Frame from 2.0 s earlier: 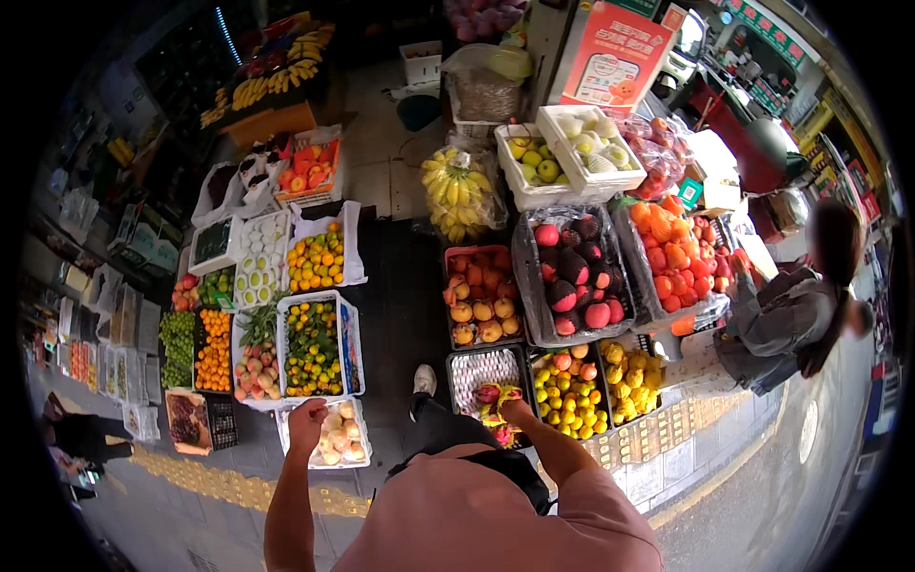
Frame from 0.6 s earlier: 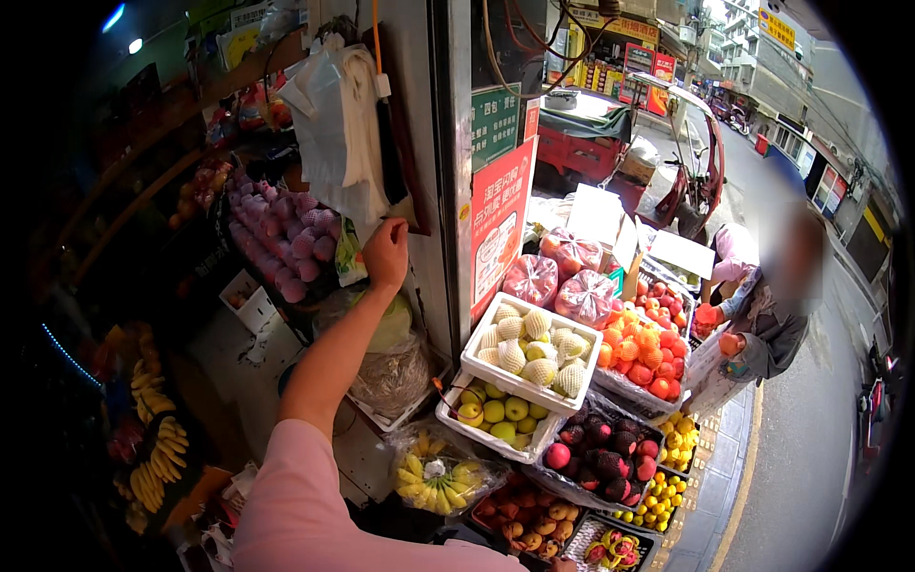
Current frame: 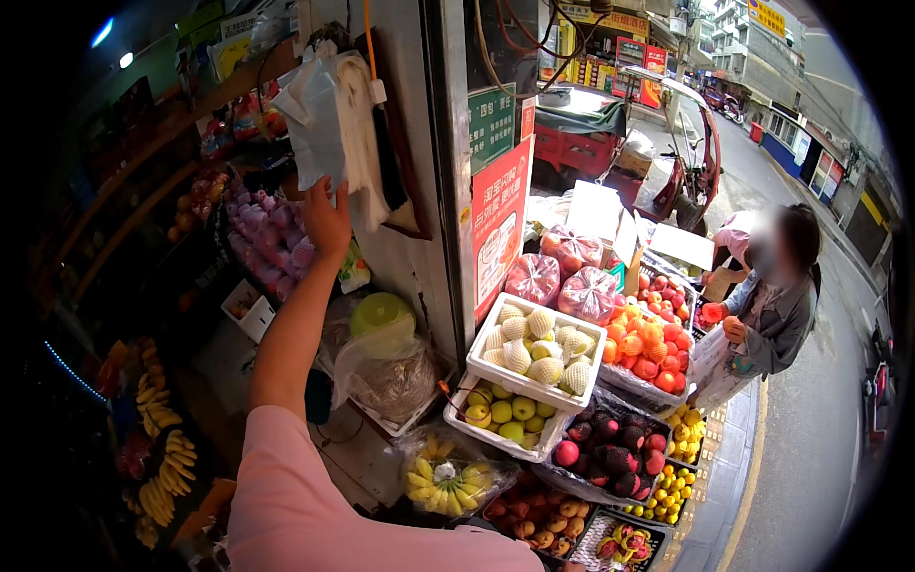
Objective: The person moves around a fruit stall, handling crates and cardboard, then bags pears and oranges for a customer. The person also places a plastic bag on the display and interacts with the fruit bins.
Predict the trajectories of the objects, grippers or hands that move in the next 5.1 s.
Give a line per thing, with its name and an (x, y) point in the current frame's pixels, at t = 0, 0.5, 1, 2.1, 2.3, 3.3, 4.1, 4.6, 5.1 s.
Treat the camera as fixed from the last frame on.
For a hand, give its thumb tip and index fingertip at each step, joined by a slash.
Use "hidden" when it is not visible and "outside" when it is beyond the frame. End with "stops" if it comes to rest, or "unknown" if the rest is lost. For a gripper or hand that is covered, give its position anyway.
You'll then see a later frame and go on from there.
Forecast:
translucent plastic bag: (315, 129) (323, 142) (316, 129) (509, 490) (555, 516) (522, 517) (584, 513) (575, 511) (547, 519)
left hand: (344, 185)/(330, 179) (362, 200)/(352, 202) (341, 187)/(344, 198) (528, 510)/(521, 515) (546, 528)/(541, 531) (513, 513)/(517, 507) (506, 523)/(504, 525) (543, 514)/(539, 518) (500, 503)/(497, 504)
right hand: (561, 553)/(562, 555) (557, 561)/(557, 563) (562, 562)/(560, 565) (550, 542)/(572, 508) (554, 541)/(569, 515) (571, 546)/(578, 537) (642, 518)/(636, 511) (551, 536)/(563, 519) (598, 520)/(591, 522)

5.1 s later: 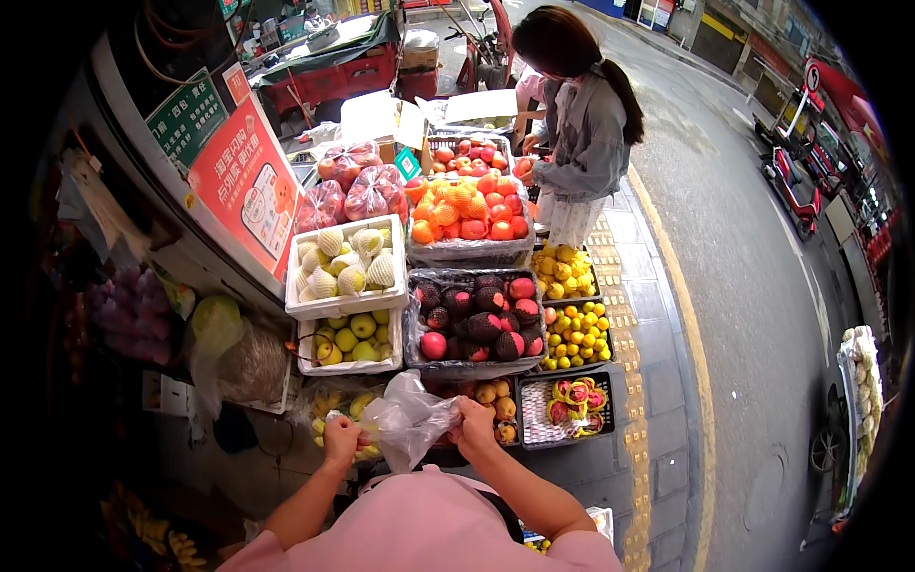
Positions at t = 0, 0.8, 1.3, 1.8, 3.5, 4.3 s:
translucent plastic bag: (407, 420) (392, 383) (408, 402) (398, 405) (409, 406) (410, 403)
left hand: (359, 425)/(357, 428) (334, 382)/(337, 366) (336, 386)/(343, 377) (325, 387)/(329, 386) (328, 402)/(331, 407) (323, 378)/(325, 377)
right hand: (461, 399)/(452, 404) (459, 368)/(460, 364) (478, 380)/(476, 381) (477, 402)/(479, 402) (492, 386)/(478, 386) (488, 377)/(477, 382)

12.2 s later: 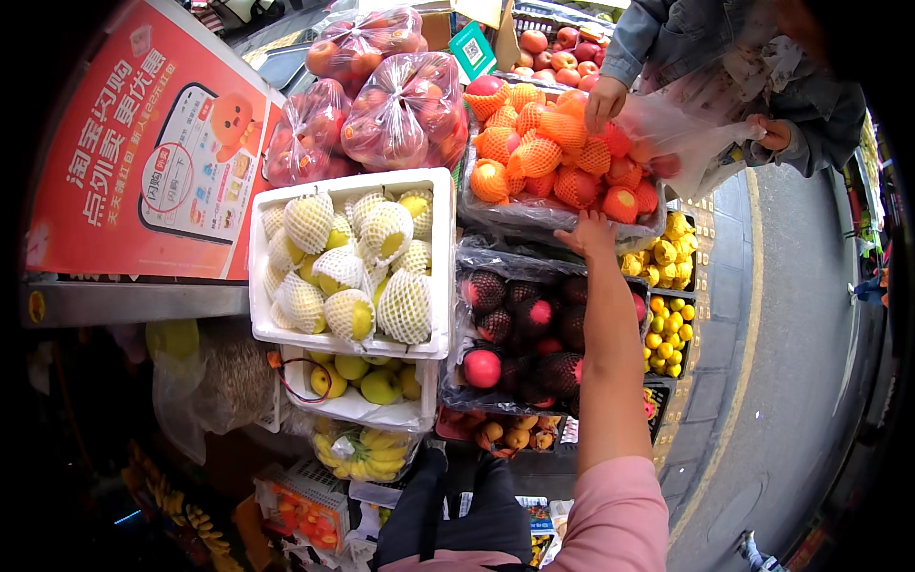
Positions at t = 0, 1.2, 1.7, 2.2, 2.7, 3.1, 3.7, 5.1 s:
right hand: (563, 232)/(588, 209) (524, 266)/(536, 244) (474, 495)/(482, 479) (534, 549)/(539, 546) (500, 520)/(509, 513) (513, 522)/(521, 516) (510, 519)/(519, 511) (410, 529)/(416, 514)

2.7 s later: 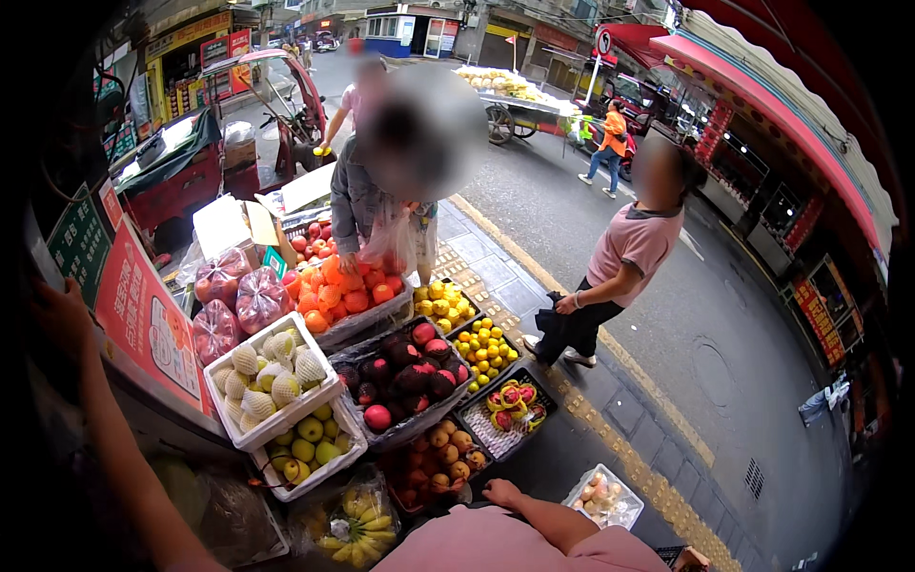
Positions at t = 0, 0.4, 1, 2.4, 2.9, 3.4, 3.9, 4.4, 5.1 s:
right hand: (484, 493)/(489, 490) (495, 488)/(498, 485) (491, 489)/(494, 484) (414, 511)/(410, 502) stops

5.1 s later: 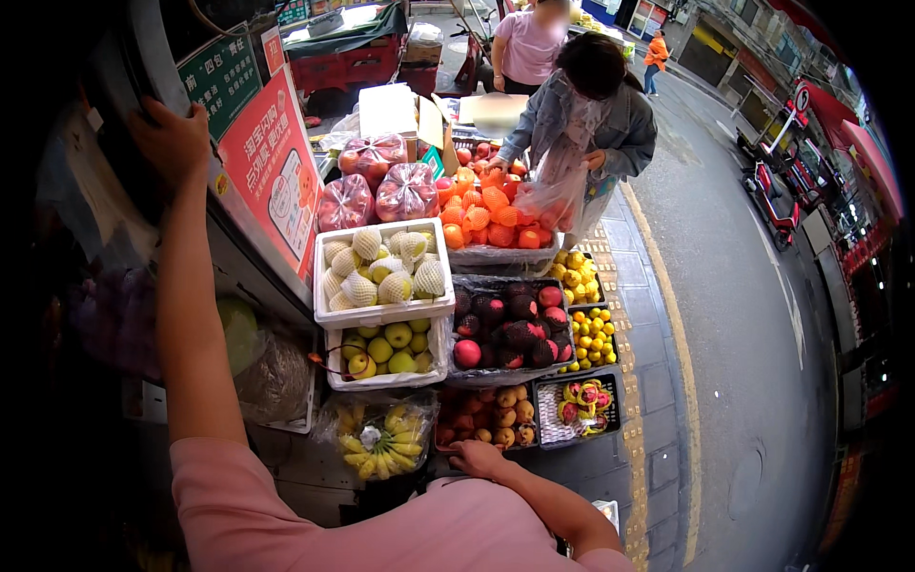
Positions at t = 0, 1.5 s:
right hand: (451, 460)/(451, 448) (448, 284)/(444, 294)

